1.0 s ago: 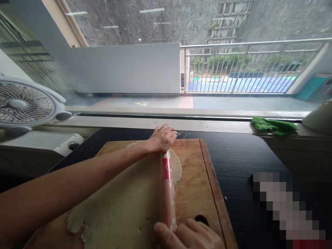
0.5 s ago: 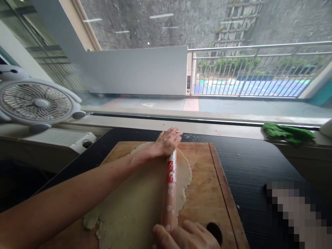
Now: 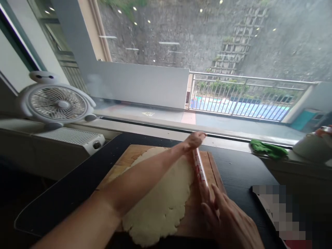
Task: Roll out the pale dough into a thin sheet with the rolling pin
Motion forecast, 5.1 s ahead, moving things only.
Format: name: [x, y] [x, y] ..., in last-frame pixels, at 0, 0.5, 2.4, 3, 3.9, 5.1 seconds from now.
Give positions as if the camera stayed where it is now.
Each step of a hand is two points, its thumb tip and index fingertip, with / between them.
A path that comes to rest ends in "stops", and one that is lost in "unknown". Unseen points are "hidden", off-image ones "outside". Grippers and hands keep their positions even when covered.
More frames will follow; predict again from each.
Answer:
wooden rolling pin with red and white label: [202, 176] [203, 171] [207, 170] [185, 182] [176, 183] [159, 169]
pale dough sheet: [158, 192] [154, 189] hidden [156, 181] stops
left hand: [204, 137]/[208, 138] [181, 161]/[178, 159] unknown
right hand: [208, 204]/[209, 185] [214, 190]/[215, 192] [217, 193]/[214, 191] [189, 217]/[189, 201] [178, 225]/[180, 208] [177, 181]/[179, 182]

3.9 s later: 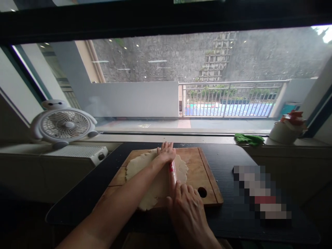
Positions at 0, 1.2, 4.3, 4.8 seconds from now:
wooden rolling pin with red and white label: [172, 173] [157, 163] [126, 187] [119, 195]
left hand: [176, 147]/[173, 142] [144, 160]/[148, 156] unknown
right hand: [174, 197]/[175, 186] [172, 170]/[174, 171] [126, 158]/[126, 156] [123, 169]/[121, 165]

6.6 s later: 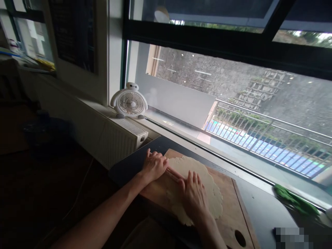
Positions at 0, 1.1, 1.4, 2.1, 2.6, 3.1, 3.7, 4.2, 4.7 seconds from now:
wooden rolling pin with red and white label: [173, 174] [167, 182] [181, 177] [199, 177] [195, 185] [220, 193] [223, 209] [220, 210] [223, 213]
left hand: [168, 159]/[166, 163] [165, 166]/[169, 163] [183, 162]/[183, 160] [192, 167]/[189, 164] [193, 181]/[194, 174] [206, 168]/[207, 168] [217, 183]/[212, 177] [210, 185]/[210, 175] [211, 185]/[211, 175]
right hand: [182, 183]/[190, 173] [164, 212]/[173, 189] [196, 172]/[197, 170] [212, 171]/[214, 179] [201, 183]/[204, 173] [242, 215]/[239, 214] outside/[241, 224] outside/[238, 225] outside/[246, 230]

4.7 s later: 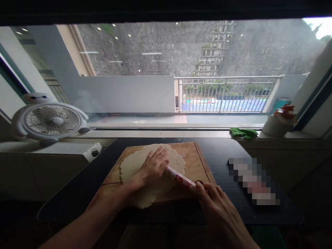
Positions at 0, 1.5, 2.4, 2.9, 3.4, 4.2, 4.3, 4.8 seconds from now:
wooden rolling pin with red and white label: [179, 178] [184, 177] [193, 167] [190, 173] [188, 177] [191, 170] [194, 169] [178, 170]
left hand: [167, 161]/[169, 152] [168, 162]/[170, 153] [181, 146]/[180, 145] [173, 157]/[173, 150] [168, 167]/[168, 154] [177, 152]/[176, 151] [179, 149]/[177, 148] [166, 151]/[167, 146]
right hand: [207, 201]/[195, 182] [206, 195]/[200, 179] [215, 185]/[210, 172] [213, 188]/[209, 174] [214, 192]/[209, 177] [215, 185]/[212, 173] [218, 185]/[214, 172] [193, 188]/[191, 181]

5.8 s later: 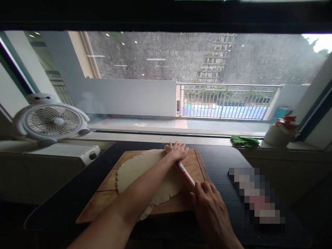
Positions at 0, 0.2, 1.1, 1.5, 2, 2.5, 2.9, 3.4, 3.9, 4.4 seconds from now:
wooden rolling pin with red and white label: [186, 174] [175, 177] [180, 183] [175, 183] [188, 182] [186, 183] [172, 188] [184, 178] [171, 185] [166, 184]
left hand: [189, 147]/[187, 144] [174, 152]/[174, 148] [182, 154]/[178, 150] [178, 157]/[175, 150] [195, 153]/[191, 148] [192, 156]/[187, 149] [169, 165]/[171, 158] [192, 156]/[188, 152] [167, 166]/[167, 160] [162, 171]/[166, 162]
right hand: [196, 193]/[193, 184] [183, 198]/[180, 185] [190, 206]/[187, 193] [182, 205]/[179, 191] [198, 204]/[195, 193] [198, 207]/[195, 197] [188, 218]/[184, 199] [193, 212]/[191, 189] [185, 212]/[181, 193] [180, 209]/[176, 191]

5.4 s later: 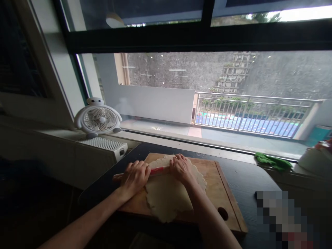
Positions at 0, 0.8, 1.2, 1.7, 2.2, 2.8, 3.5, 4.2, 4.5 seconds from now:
wooden rolling pin with red and white label: [155, 172] [150, 192] [147, 190] [148, 193] [150, 196] [153, 199] [151, 198] [147, 197] [141, 191]
left hand: [150, 167]/[147, 171] [158, 197]/[165, 185] [161, 183]/[162, 185] [152, 195]/[156, 187] [141, 202]/[146, 189] [128, 208]/[138, 193] [133, 211]/[137, 196] [128, 212]/[134, 197] [122, 209]/[127, 192]
right hand: [173, 161]/[173, 162] [177, 192]/[175, 179] [170, 166]/[172, 166] [171, 175]/[173, 169] [176, 198]/[181, 179] [179, 196]/[179, 182] [174, 188]/[174, 177] [172, 187]/[173, 177] [165, 167]/[166, 166]

